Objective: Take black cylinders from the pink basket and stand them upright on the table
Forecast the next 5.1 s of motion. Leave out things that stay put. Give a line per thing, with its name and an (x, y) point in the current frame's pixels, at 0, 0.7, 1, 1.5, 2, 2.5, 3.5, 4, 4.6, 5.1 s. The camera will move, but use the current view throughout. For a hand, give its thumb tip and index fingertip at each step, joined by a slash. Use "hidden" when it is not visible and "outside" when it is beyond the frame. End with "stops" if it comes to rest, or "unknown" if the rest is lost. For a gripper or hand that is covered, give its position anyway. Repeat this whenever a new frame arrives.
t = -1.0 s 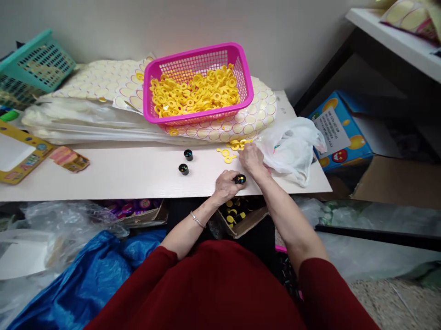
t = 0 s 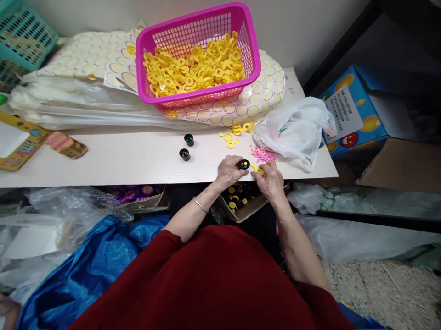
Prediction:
black cylinder: (243, 165) (241, 163) (241, 165) (242, 167) (243, 164) (242, 164) (264, 238) (254, 224) hidden hidden
black cylinder: (185, 154) (185, 154) (185, 154) (185, 154) (185, 154) (185, 154) (185, 154) (185, 154) (185, 154) (215, 157)
yellow ring cap with tab: (258, 170) (241, 161) (242, 161) (243, 163) (246, 160) (244, 161) (271, 241) (260, 227) hidden hidden
left hand: (245, 171)/(245, 163) (239, 161)/(240, 156) (250, 157)/(240, 158) (253, 155)/(239, 158) (249, 152)/(241, 163) (245, 151)/(241, 163) (267, 252)/(266, 237) (257, 241)/(256, 227) (202, 167)/(192, 155) unknown
right hand: (252, 169)/(256, 168) (241, 165)/(241, 165) (238, 162)/(241, 164) (244, 154)/(244, 160) (244, 153)/(248, 159) (240, 150)/(247, 158) (268, 243)/(262, 223) (255, 231)/(254, 219) (238, 196)/(241, 191) (256, 184)/(256, 185)

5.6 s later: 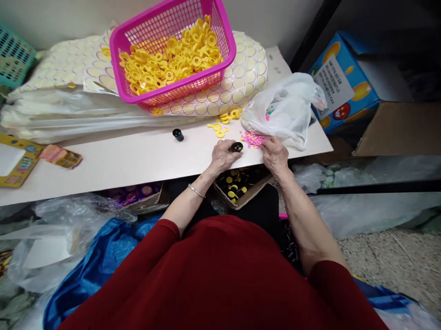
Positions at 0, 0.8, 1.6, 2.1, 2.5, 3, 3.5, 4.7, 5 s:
yellow ring cap with tab: (220, 134) (220, 134) (220, 134) (220, 134) (220, 134) (220, 134) (220, 134) (241, 151) (240, 150)
left hand: (239, 154)/(238, 146) (242, 157)/(241, 149) (241, 157)/(241, 148) (243, 157)/(242, 149) (243, 156)/(242, 151) (244, 157)/(241, 152) (241, 158)/(240, 151) (242, 157)/(240, 152) (236, 145)/(239, 148)
right hand: (261, 145)/(258, 148) (268, 155)/(266, 153) (269, 148)/(266, 152) (265, 148)/(263, 151) (242, 148)/(240, 152) (248, 149)/(245, 151) (257, 142)/(253, 143) (240, 154)/(241, 152) (238, 152)/(239, 151)

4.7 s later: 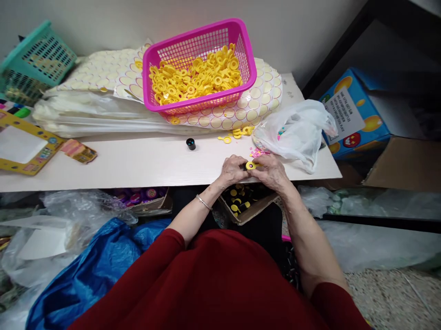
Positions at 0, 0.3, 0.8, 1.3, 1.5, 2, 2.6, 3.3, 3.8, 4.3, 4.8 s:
black cylinder: (246, 167) (248, 167) (248, 169) (250, 170) (249, 171) (248, 169) (249, 175) (262, 212) (255, 215) (240, 193) hidden
black cylinder: (191, 144) (191, 144) (191, 144) (191, 144) (191, 144) (191, 144) (191, 144) (191, 144) (191, 144) (191, 144) (219, 154)
yellow ring cap with tab: (251, 166) (251, 165) (250, 167) (254, 165) (252, 167) (256, 164) (255, 171) (266, 210) (258, 217) (238, 199) hidden
left hand: (250, 171)/(249, 166) (247, 159)/(249, 162) (250, 161)/(252, 166) (254, 161)/(255, 165) (252, 161)/(252, 165) (258, 160)/(248, 166) (257, 184)/(253, 171) (273, 217)/(264, 213) (264, 215)/(258, 216) (200, 160)/(197, 148) unknown
right hand: (249, 169)/(250, 167) (247, 167)/(248, 165) (254, 157)/(254, 169) (251, 159)/(252, 165) (250, 159)/(251, 165) (242, 164)/(250, 166) (248, 166)/(251, 171) (260, 212)/(260, 195) (254, 216)/(252, 199) (232, 199)/(234, 191) (239, 196)/(241, 196)

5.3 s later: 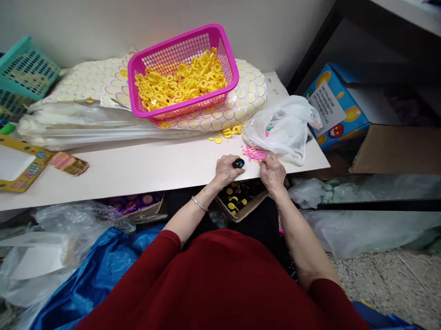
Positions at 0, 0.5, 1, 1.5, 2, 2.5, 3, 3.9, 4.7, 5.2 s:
yellow ring cap with tab: (217, 139) (217, 139) (217, 139) (217, 139) (217, 139) (214, 140) (256, 150) (246, 162) (244, 163) (243, 163)
left hand: (242, 171)/(241, 161) (242, 170)/(242, 161) (244, 169)/(243, 165) (243, 169)/(244, 165) (244, 169)/(244, 164) (243, 171)/(244, 166) (244, 170)/(243, 164) (244, 168)/(243, 163) (243, 156)/(241, 166) (241, 158)/(243, 162)
right hand: (262, 162)/(258, 163) (263, 162)/(261, 165) (249, 160)/(247, 163) (242, 162)/(240, 167) (242, 160)/(240, 162) (215, 144)/(216, 142) (248, 152)/(250, 145) (243, 163)/(244, 157) (237, 164)/(237, 163) (236, 162)/(238, 161)

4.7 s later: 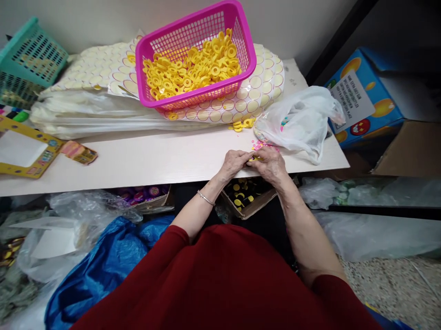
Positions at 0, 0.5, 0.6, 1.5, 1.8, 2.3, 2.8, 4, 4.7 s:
black cylinder: (252, 159) (250, 162) (252, 159) (252, 163) (257, 184) (283, 225) (296, 250) (263, 239) (251, 173)
yellow ring cap with tab: (254, 159) (253, 159) (257, 156) (255, 159) (262, 183) (294, 230) (308, 255) (273, 252) (272, 178)
left hand: (254, 152)/(251, 162) (251, 154)/(253, 158) (251, 152)/(253, 158) (261, 162)/(255, 159) (268, 189)/(262, 179) (292, 232)/(294, 215) (305, 259)/(304, 237) (279, 264)/(278, 240) (261, 184)/(255, 169)
right hand: (246, 160)/(247, 158) (245, 158)/(248, 157) (251, 157)/(254, 156) (253, 150)/(255, 159) (266, 179)/(259, 180) (280, 229)/(286, 211) (287, 253)/(291, 223) (300, 241)/(268, 233) (269, 179)/(275, 182)

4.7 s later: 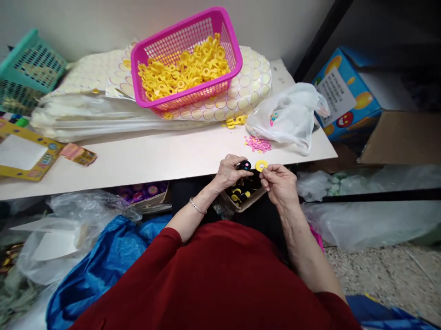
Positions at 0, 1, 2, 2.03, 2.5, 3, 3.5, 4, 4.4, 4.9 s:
black cylinder: (245, 166) (226, 145) (228, 148) (228, 148) (228, 146) (228, 147) (237, 163) (259, 195) (260, 196) (250, 191)
yellow ring cap with tab: (261, 166) (226, 141) (228, 146) (228, 146) (228, 143) (227, 144) (239, 160) (261, 192) (262, 193) (251, 189)
left hand: (255, 175)/(248, 162) (223, 141)/(226, 139) (229, 137)/(230, 141) (229, 137)/(230, 141) (229, 136)/(229, 140) (229, 134)/(229, 141) (249, 168)/(242, 158) (266, 201)/(262, 191) (265, 202)/(260, 199) (259, 200)/(256, 187)
right hand: (259, 167)/(266, 171) (224, 138)/(234, 142) (226, 138)/(227, 143) (226, 138)/(227, 143) (225, 134)/(227, 141) unknown

